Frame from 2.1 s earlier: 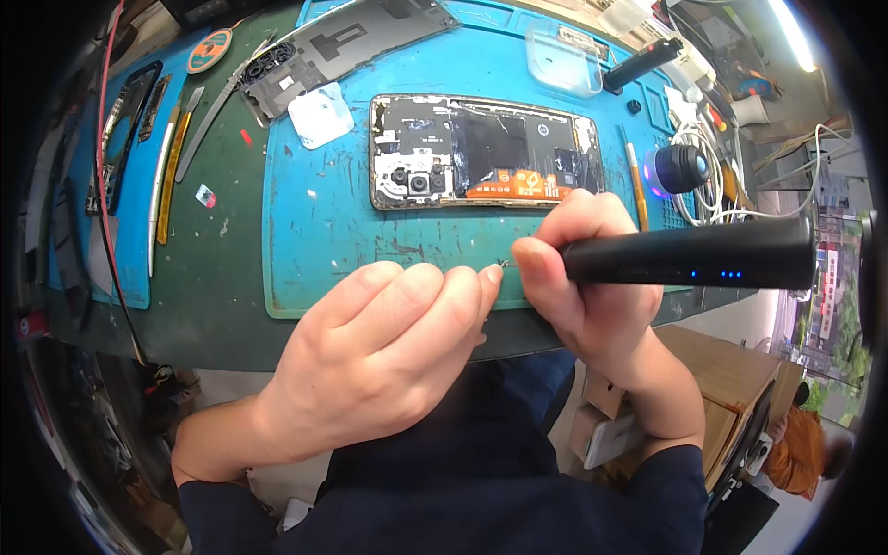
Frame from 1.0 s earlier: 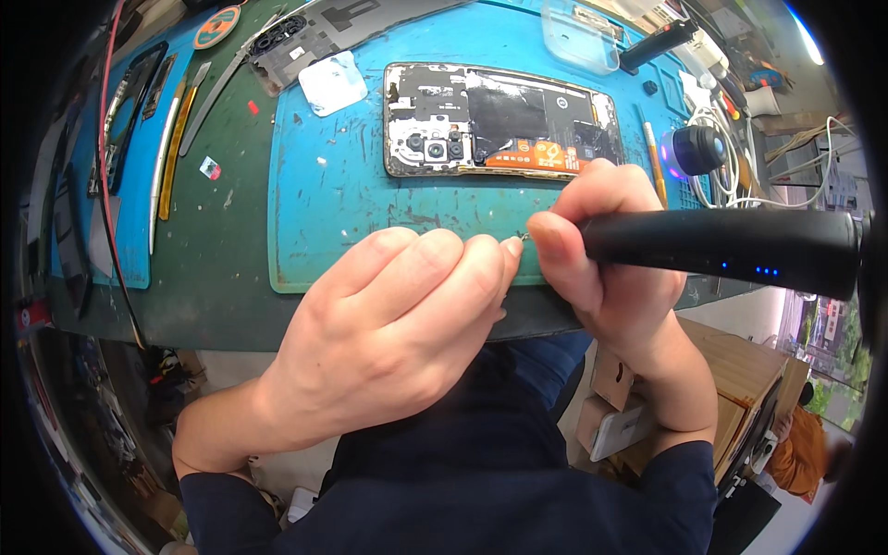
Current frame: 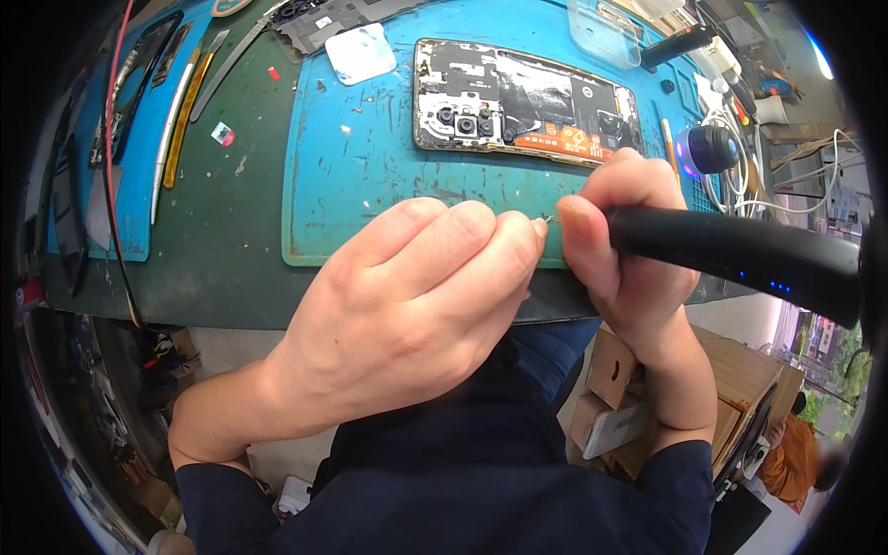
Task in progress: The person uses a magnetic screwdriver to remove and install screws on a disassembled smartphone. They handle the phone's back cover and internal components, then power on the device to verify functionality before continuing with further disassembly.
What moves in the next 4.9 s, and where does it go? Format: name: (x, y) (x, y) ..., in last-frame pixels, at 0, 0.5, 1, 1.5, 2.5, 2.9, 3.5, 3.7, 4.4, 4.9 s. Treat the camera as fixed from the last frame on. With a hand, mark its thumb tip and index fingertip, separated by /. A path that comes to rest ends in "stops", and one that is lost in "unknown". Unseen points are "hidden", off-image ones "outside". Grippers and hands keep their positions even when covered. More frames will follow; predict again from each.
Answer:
black electric screwdriver pen: (710, 243) (725, 210) (703, 218) (696, 246) (708, 229) (696, 233) (704, 213) (727, 185) (700, 273) (710, 239)
left hand: (483, 292)/(504, 245) (487, 283)/(511, 242) (487, 283)/(508, 244) (465, 302)/(492, 251) (485, 282)/(508, 242) (485, 282)/(507, 249) (486, 284)/(512, 242) (489, 279)/(525, 229) (480, 295)/(506, 249) (484, 287)/(510, 245)
right hand: (529, 215)/(571, 207) (551, 194)/(586, 192) (530, 195)/(572, 198) (536, 207)/(574, 206) (538, 198)/(575, 200) (523, 203)/(563, 203) (528, 192)/(571, 196) (562, 174)/(585, 173) (518, 230)/(558, 213) (527, 221)/(567, 209)

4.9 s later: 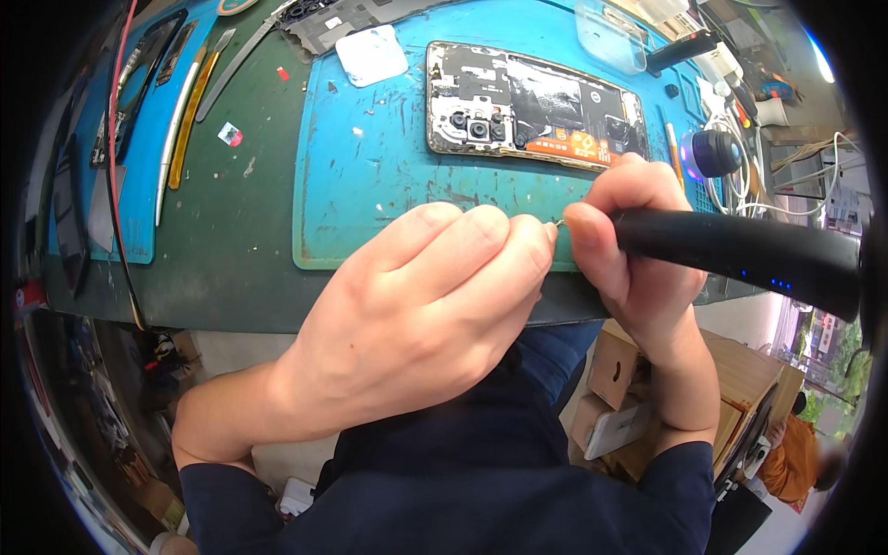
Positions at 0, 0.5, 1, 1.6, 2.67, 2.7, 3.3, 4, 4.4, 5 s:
black electric screwdriver pen: (715, 244) (712, 246) (710, 261) (707, 257) (708, 237) (708, 237) (712, 229) (723, 264) (694, 316) (151, 328)
tiny phone part: (556, 223) (555, 220) hidden hidden hidden hidden hidden (555, 223) (535, 279) hidden
left hand: (493, 290)/(519, 249) (496, 290)/(523, 249) (496, 290)/(523, 249) (498, 288)/(520, 253) (497, 286)/(522, 251) (497, 286)/(522, 251) (495, 284)/(522, 250) (501, 283)/(541, 231) (485, 305)/(521, 266) (198, 343)/(212, 286)
right hand: (537, 226)/(576, 214) (536, 221)/(574, 213) (542, 225)/(581, 216) (538, 222)/(578, 218) (532, 214)/(572, 211) (532, 213)/(573, 210) (540, 200)/(577, 203) (616, 225)/(643, 196) (602, 276)/(640, 198) (589, 213)/(587, 176)

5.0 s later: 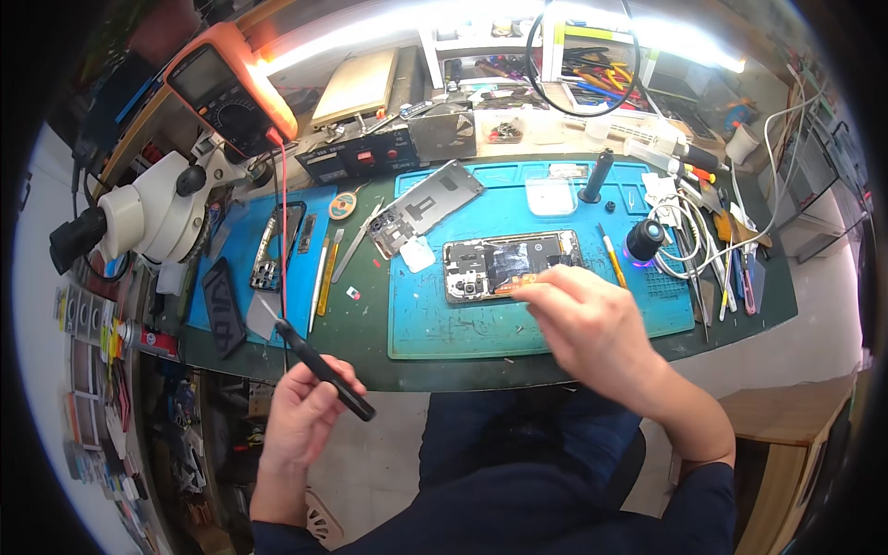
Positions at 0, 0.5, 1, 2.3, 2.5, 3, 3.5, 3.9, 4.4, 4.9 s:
black electric screwdriver pen: (316, 365) (325, 320) (325, 308) (330, 280) stops
opened smartphone with exposed battery: (513, 266) (513, 266) (513, 266) (514, 252) (512, 234) (506, 220) (499, 229) stops
left hand: (329, 387)/(339, 365) (315, 340)/(341, 326) (329, 337)/(340, 309) (479, 288)/(491, 239) (481, 251)/(487, 221) (476, 231)/(484, 209) (478, 239)/(488, 198) (478, 239)/(486, 193) (476, 247)/(493, 219) (471, 249)/(493, 214)
right hand: (534, 318)/(521, 299) (527, 330)/(530, 323) (563, 302)/(546, 286) (550, 247)/(542, 206) (548, 241)/(538, 217) (533, 209)/(526, 195) (520, 227)/(506, 210) (520, 225)/(505, 202) (519, 219)/(495, 168) (522, 216)/(501, 174)

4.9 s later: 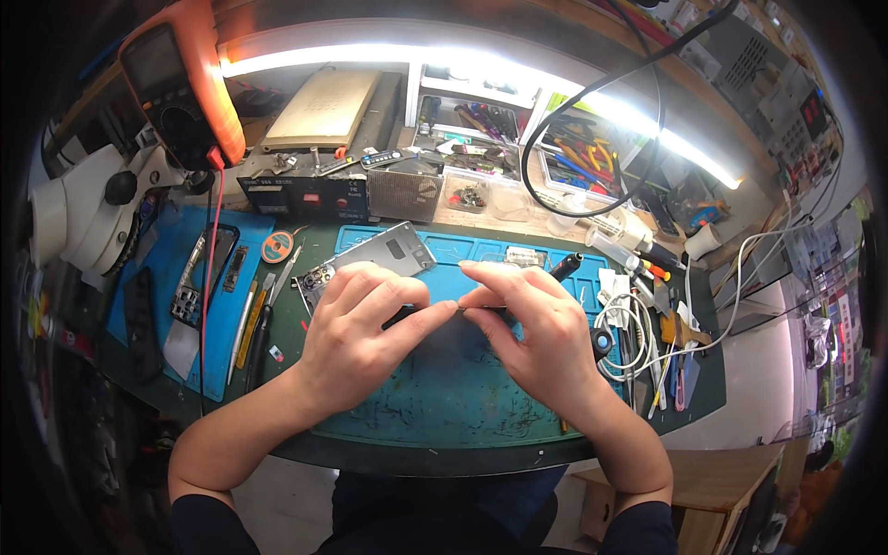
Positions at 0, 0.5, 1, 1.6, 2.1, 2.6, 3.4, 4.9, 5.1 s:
tiny phone part: (461, 308) hidden hidden hidden (466, 326) hidden hidden hidden hidden
left hand: (414, 333)/(445, 304) (415, 313)/(438, 293) (415, 304)/(438, 283) (419, 309)/(443, 286) (431, 330)/(441, 317) (427, 333)/(430, 324) (426, 324)/(432, 314) (417, 318)/(443, 288) (417, 321)/(441, 288)
right hand: (475, 311)/(466, 266) (496, 342)/(494, 327) (475, 340)/(486, 337) (485, 350)/(498, 349) (468, 329)/(467, 335) (445, 327)/(448, 331) (483, 308)/(483, 282) (484, 305)/(470, 287) (486, 312)/(471, 292)

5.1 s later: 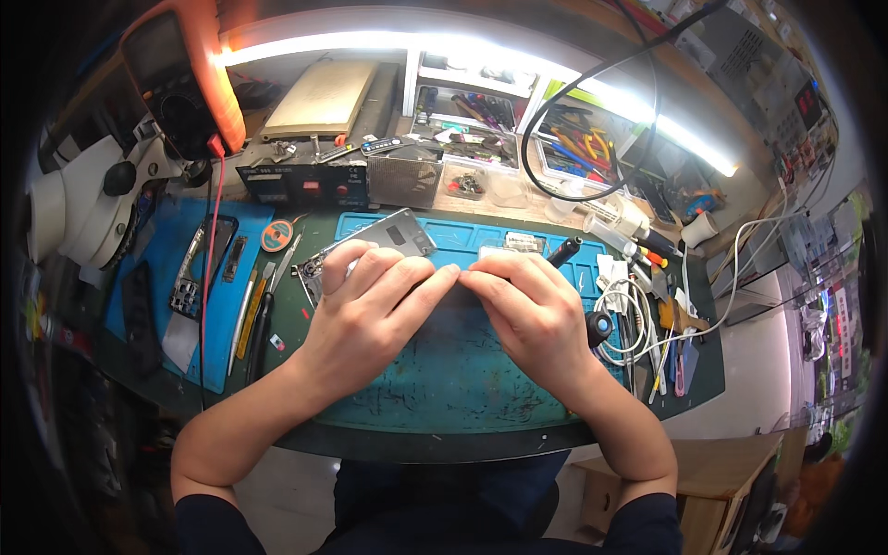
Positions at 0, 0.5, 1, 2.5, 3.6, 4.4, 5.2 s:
left hand: (418, 306)/(442, 272) (407, 296)/(438, 270) (408, 302)/(438, 269) (403, 292)/(431, 265) (405, 292)/(433, 264) (405, 293)/(434, 265) (404, 286)/(430, 267)

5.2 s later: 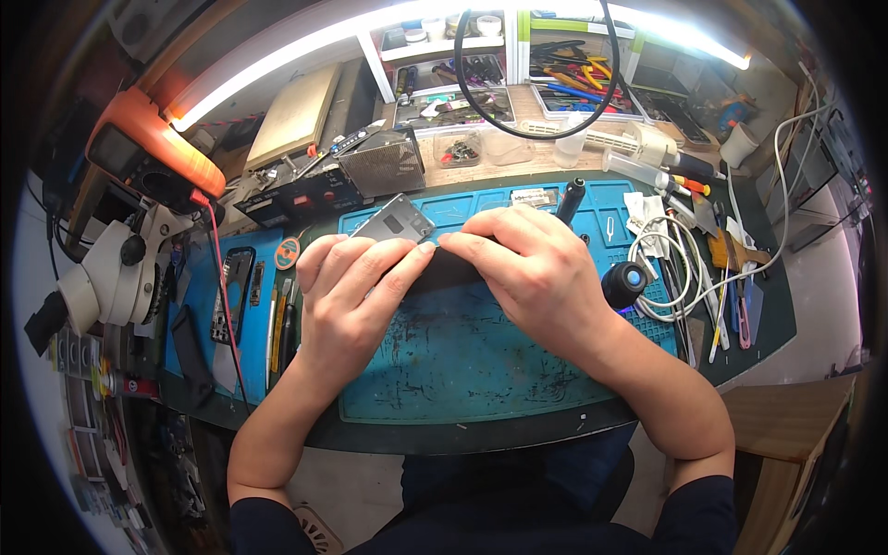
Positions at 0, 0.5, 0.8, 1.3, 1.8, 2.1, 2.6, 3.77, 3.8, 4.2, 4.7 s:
black electric screwdriver pen: (290, 333) (290, 333) (290, 333) (290, 333) (290, 333) (290, 333) (290, 333) (290, 333) (290, 333) (290, 333) (364, 375)
opened smartphone with exposed battery: (443, 268) (443, 267) (437, 274) (443, 307) (447, 307) (446, 306) (453, 306) (470, 300) (468, 299) (435, 325) (435, 325)
tiny phone part: hidden hidden hidden hidden hidden hidden hidden hidden hidden (318, 430) (327, 446)
left hand: (404, 275)/(421, 251) (403, 273)/(422, 251) (405, 288)/(421, 257) (422, 341)/(446, 333) (433, 335)/(446, 330) (435, 330)/(446, 329) (434, 327)/(441, 327) (392, 380)/(390, 378) (385, 387)/(381, 385) (312, 436)/(314, 430) (319, 445)/(315, 444)
right hand: (480, 262)/(455, 241) (483, 261)/(461, 235) (474, 269)/(460, 247) (470, 300)/(465, 253) (466, 291)/(471, 264) (466, 293)/(475, 270) (468, 296)/(477, 271) (490, 281)/(496, 238) (491, 281)/(497, 239) (343, 340)/(323, 330) (357, 394)/(326, 381)

